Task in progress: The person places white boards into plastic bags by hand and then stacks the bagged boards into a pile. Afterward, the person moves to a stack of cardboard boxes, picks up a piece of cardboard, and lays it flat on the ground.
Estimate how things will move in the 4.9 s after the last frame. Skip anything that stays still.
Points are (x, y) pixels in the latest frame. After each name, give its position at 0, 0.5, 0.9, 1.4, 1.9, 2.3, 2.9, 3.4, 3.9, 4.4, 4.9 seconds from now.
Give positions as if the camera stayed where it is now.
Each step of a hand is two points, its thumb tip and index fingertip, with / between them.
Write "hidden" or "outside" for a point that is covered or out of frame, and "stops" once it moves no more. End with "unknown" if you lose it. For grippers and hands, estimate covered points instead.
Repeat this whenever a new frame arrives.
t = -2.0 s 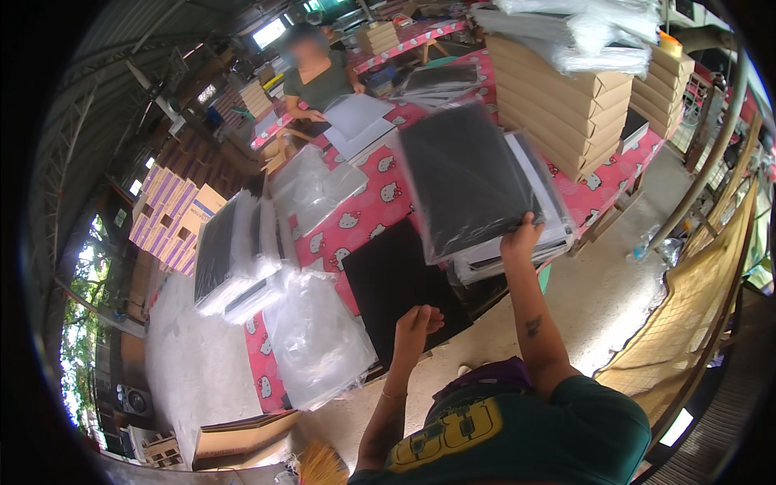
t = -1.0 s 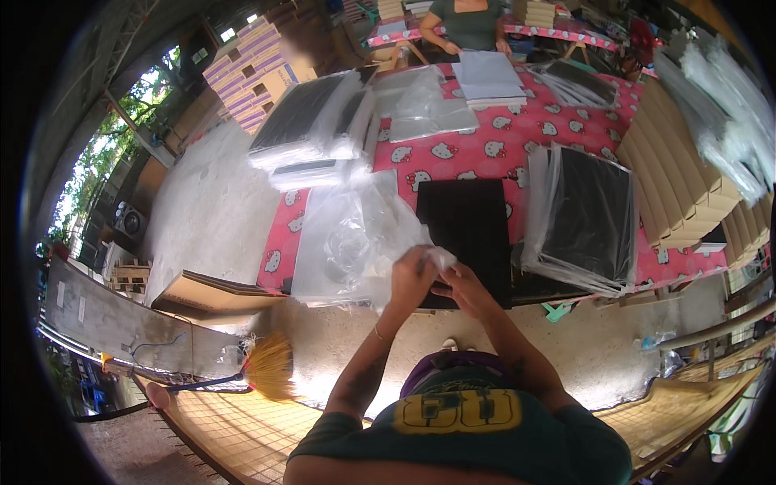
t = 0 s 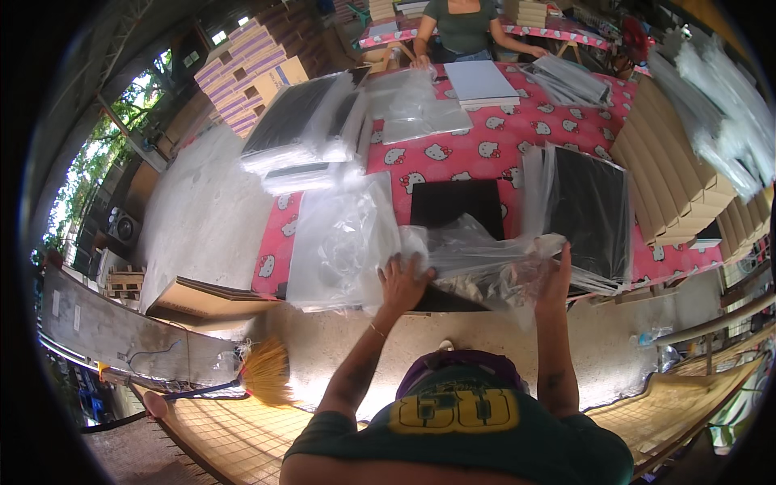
black and white board: (457, 216) (457, 216) (457, 216) (457, 216) (457, 216) (457, 216) (457, 216) (455, 248) (443, 277) (412, 200) (451, 358)
clear plastic bag: (483, 261) (500, 256) (446, 265) (468, 296) (469, 310) (459, 304) (445, 300) (454, 320) (446, 311) (426, 203) (457, 360)
left hand: (431, 271)/(414, 251) (471, 253)/(463, 230) (412, 241)/(411, 243) (437, 297)/(443, 284) (396, 297)/(401, 296) (382, 274)/(403, 279) (370, 286)/(384, 283) (399, 321)/(399, 304) (323, 279)/(329, 249) (365, 258)/(373, 252) (372, 314)/(375, 311)
right hand: (559, 244)/(537, 237) (495, 260)/(490, 245) (498, 270)/(493, 256) (455, 312)/(452, 304) (546, 272)/(531, 290) (539, 280)/(522, 281) (513, 308)/(507, 302) (502, 324)/(508, 300) (561, 308)/(545, 277) (510, 255)/(501, 249) (513, 283)/(503, 279)

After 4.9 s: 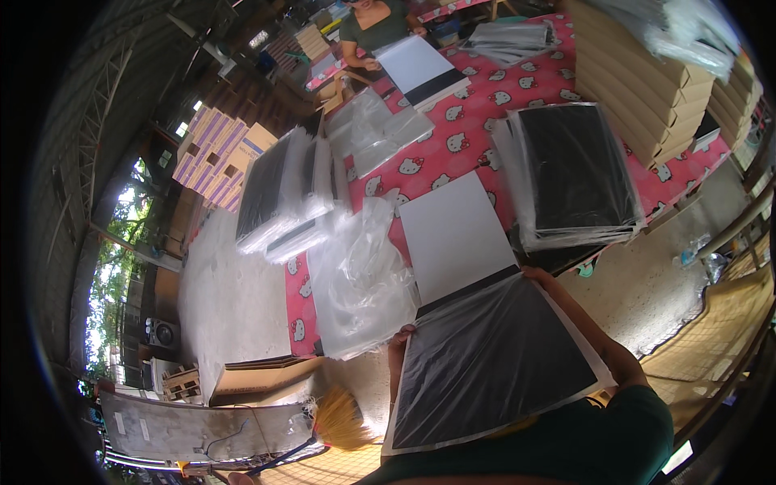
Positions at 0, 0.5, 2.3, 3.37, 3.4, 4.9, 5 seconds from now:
black and white board: (491, 358) (483, 336) (405, 179) (512, 136) (526, 135) (579, 165) (579, 165)
clear plastic bag: (491, 361) (485, 339) (410, 182) (515, 139) (529, 138) (579, 165) (579, 165)
left hand: (404, 339)/(406, 336) (410, 324)/(413, 319) (388, 259)/(383, 243) (489, 271)/(500, 274) (492, 273)/(502, 277) (393, 268)/(378, 259) (387, 270)/(372, 263)
right hand: (522, 270)/(511, 269) (528, 263)/(516, 261) (539, 229)/(526, 212) (581, 184)/(581, 175) (588, 185)/(589, 177) (449, 299)/(444, 296) (433, 309)/(431, 305)

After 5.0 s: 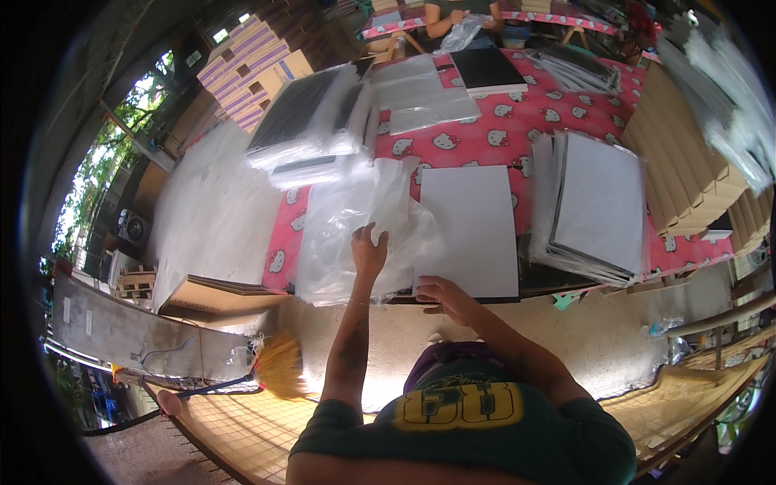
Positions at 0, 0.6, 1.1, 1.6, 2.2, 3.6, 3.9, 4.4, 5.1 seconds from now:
clear plastic bag: (378, 230) (369, 220) (387, 218) (408, 213) (412, 246) (503, 244) (483, 260) (460, 297) (465, 287)
left hand: (386, 233)/(374, 222) (353, 244)/(341, 232) (370, 220)/(372, 221) (323, 183)/(325, 176) (379, 244)/(387, 227) (456, 255)/(451, 244) (427, 257)/(419, 247) (416, 277)/(410, 274) (414, 292)/(418, 292)
right hand: (423, 286)/(419, 282) (378, 238)/(379, 245) (439, 204)/(438, 204) (541, 239)/(531, 236) (412, 257)/(412, 240) (542, 251)/(555, 250) (537, 281)/(533, 257) (511, 267)/(497, 269) (546, 221)/(530, 224)

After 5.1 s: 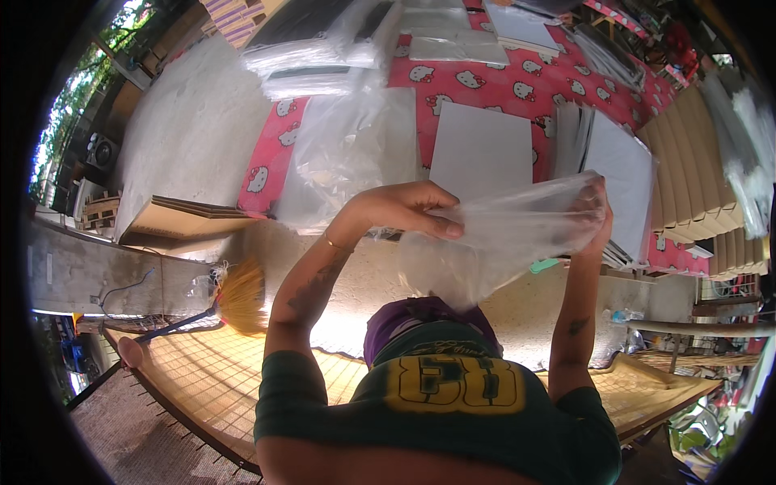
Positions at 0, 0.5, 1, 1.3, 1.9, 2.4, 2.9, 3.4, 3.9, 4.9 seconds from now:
black and white board: (481, 160) (481, 160) (481, 160) (487, 180) (504, 164) (469, 161) (521, 124) (623, 147) (627, 177) (613, 170)
clear plastic bag: (503, 236) (492, 189) (471, 254) (474, 254) (513, 170) (475, 164) (527, 123) (636, 152) (638, 179) (614, 170)
left hand: (456, 233)/(453, 233) (426, 150)/(454, 133) (412, 239)/(419, 228) (420, 239)/(423, 233) (374, 138)/(390, 104) (375, 194)/(389, 182) (419, 198)/(421, 201) (561, 199)/(559, 199) (562, 197)/(564, 197) (439, 192)/(436, 175)
right hand: (588, 189)/(572, 186) (565, 210)/(556, 199) (518, 271)/(520, 257) (522, 265)/(530, 247) (617, 220)/(604, 186) (540, 228)/(537, 213) (548, 233)/(544, 223) (651, 239)/(651, 231) (632, 238)/(640, 231) (597, 224)/(611, 213)

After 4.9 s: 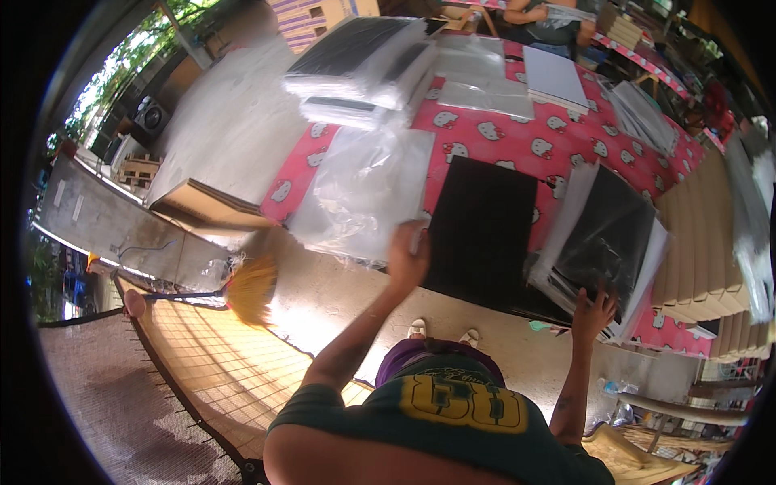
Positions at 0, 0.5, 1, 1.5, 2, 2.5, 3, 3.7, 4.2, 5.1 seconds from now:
clear plastic bag: (361, 194) (355, 195) (364, 243) (460, 299) (485, 286) (441, 260) (470, 230) (465, 300) (439, 313) (453, 305)
left hand: (425, 236)/(423, 220) (367, 197)/(360, 201) (419, 280)/(416, 275) (368, 284)/(372, 279) (409, 216)/(407, 203) (425, 240)/(435, 236) (420, 200)/(413, 192) (402, 273)/(398, 294) (373, 281)/(395, 284) (395, 284)/(400, 280)
right hand: (585, 291)/(603, 281) (391, 239)/(370, 240) (430, 261)/(420, 258) (583, 275)/(580, 258) (484, 265)/(486, 258) (483, 256)/(480, 232) (523, 251)/(544, 260) (554, 289)/(538, 282) (521, 334)/(502, 317) (519, 317)/(523, 314)

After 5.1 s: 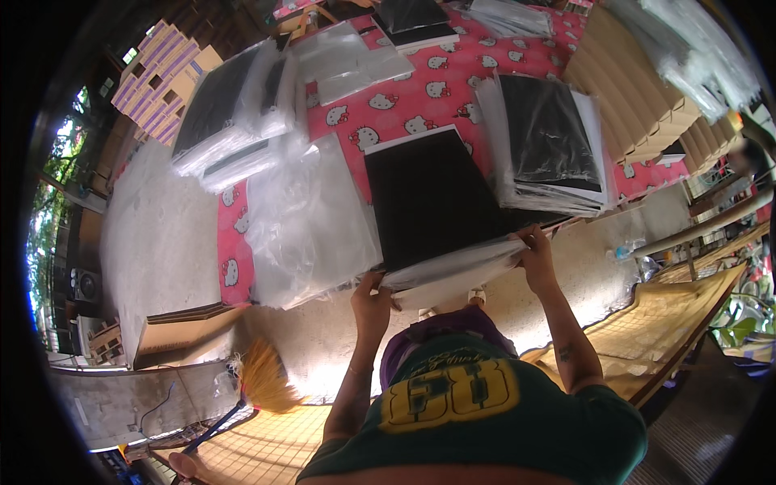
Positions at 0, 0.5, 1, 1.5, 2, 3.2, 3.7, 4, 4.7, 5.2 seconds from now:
black and white board: (434, 198) (406, 152) (392, 111) (399, 101) (405, 104) (560, 123) (553, 136) stops
clear plastic bag: (451, 269) (395, 112) (391, 113) (399, 106) (402, 109) (558, 124) (553, 136) stops
clear plastic bag: hidden hidden hidden hidden hidden (304, 222) (304, 222) (304, 222) (310, 217) (421, 200)
left hand: (386, 287)/(388, 280) (283, 153)/(298, 129) (333, 191)/(344, 183) (321, 162)/(335, 148) (352, 179)/(336, 173) (519, 154)/(521, 168) (443, 206)/(445, 199) (290, 219)/(281, 211) (355, 219)/(354, 205) (358, 199)/(346, 187)
right hand: (513, 241)/(515, 237) (519, 100)/(500, 82) (469, 169)/(465, 171) (472, 152)/(469, 155) (469, 174)/(466, 171) (601, 176)/(600, 175) (608, 187)/(618, 185) (509, 156)/(507, 149) (354, 223)/(349, 216) (435, 164)/(414, 169)

